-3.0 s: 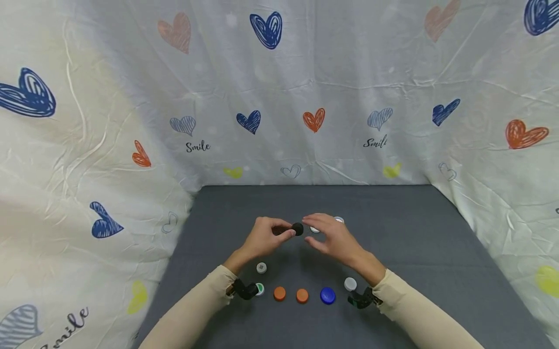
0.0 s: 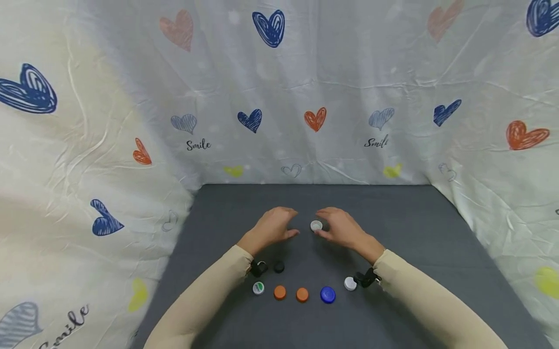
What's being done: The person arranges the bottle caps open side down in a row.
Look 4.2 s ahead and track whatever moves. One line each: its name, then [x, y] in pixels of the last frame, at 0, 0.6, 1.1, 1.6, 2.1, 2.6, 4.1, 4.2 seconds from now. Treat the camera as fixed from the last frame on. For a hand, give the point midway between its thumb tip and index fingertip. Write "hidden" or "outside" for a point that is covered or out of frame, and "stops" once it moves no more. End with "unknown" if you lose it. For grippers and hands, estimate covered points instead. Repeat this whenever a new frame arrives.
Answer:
white bottle cap: [316, 226] [316, 226] [317, 226] [317, 226] [316, 224] [313, 220] [308, 234] [306, 233]
left hand: [296, 224] [308, 222] [309, 228] [311, 229] [311, 225] [308, 222] [301, 236] [299, 235]
right hand: [314, 224] [318, 223] [317, 229] [318, 228] [316, 224] [314, 221] [308, 235] [310, 235]

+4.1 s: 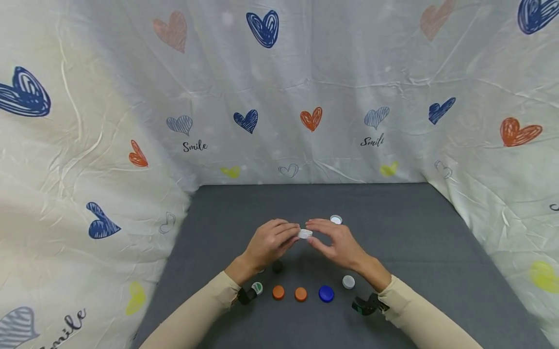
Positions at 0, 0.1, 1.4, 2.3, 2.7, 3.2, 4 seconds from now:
white bottle cap: [305, 234] [303, 233] [303, 242] [299, 266] stops
left hand: [298, 235] [296, 234] [297, 244] [293, 268] [290, 268] [300, 236] [326, 219]
right hand: [305, 235] [307, 234] [304, 244] [298, 267] [300, 268] [320, 237] [340, 219]

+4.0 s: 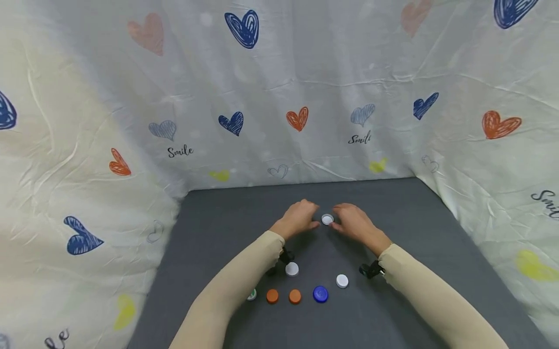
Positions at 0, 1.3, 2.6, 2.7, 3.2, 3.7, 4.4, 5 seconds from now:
white bottle cap: [328, 219] [328, 220] [318, 215] [317, 216] [312, 226] [314, 226] [307, 226] [311, 230]
left hand: [317, 218] [320, 222] [312, 216] [311, 217] [306, 227] [306, 228] [302, 229] [304, 233]
right hand: [331, 218] [331, 225] [320, 216] [319, 217] [313, 227] [314, 227] [317, 227] [314, 232]

